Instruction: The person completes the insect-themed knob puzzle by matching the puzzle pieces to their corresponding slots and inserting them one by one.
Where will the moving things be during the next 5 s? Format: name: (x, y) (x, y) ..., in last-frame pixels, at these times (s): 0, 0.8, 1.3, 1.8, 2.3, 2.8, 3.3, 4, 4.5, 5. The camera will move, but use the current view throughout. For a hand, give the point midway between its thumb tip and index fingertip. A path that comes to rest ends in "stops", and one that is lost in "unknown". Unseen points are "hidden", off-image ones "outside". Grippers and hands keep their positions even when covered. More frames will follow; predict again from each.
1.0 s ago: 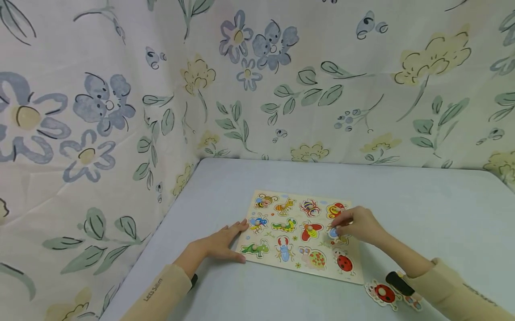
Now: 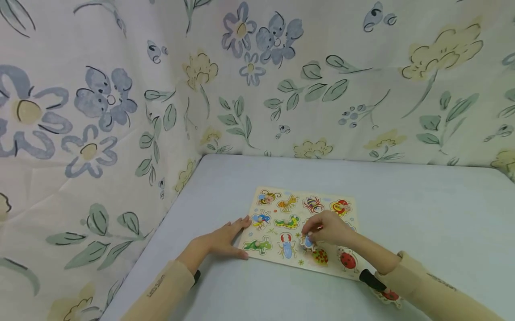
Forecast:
blue stag beetle puzzle piece: (309, 242) (290, 250) (288, 250) stops
right hand: (306, 239) (287, 247) (283, 250) (283, 249) (300, 239) (330, 241) (360, 253) (396, 275) (411, 285) (410, 290)

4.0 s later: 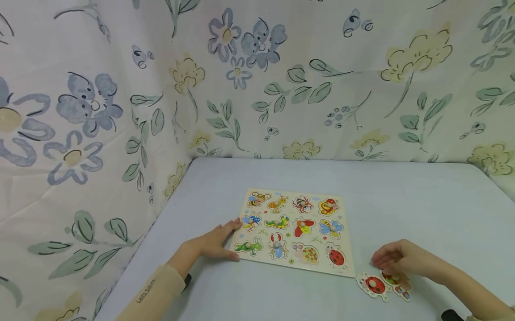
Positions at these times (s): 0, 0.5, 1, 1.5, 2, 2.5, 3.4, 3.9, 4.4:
pink and green snail puzzle piece: (397, 282) (397, 282) (397, 282) (397, 281) (386, 265) (369, 254) (335, 252) (322, 251) (311, 250)
right hand: (382, 269) (396, 278) (394, 283) (397, 281) (388, 266) (369, 256) (336, 252) (324, 251) (314, 250)

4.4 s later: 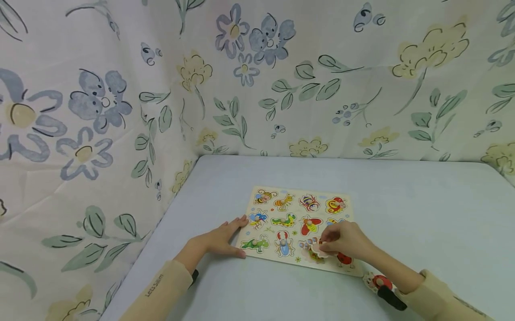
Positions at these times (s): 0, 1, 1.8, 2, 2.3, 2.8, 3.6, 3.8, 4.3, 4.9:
red ladybug puzzle piece: (381, 283) (381, 283) (381, 283) (381, 283) (381, 283) (381, 283) (381, 283) (381, 283) (380, 282) (373, 266)
right hand: (321, 249) (311, 255) (311, 256) (311, 256) (317, 257) (344, 259) (382, 288) (381, 289) (381, 291) (373, 270)

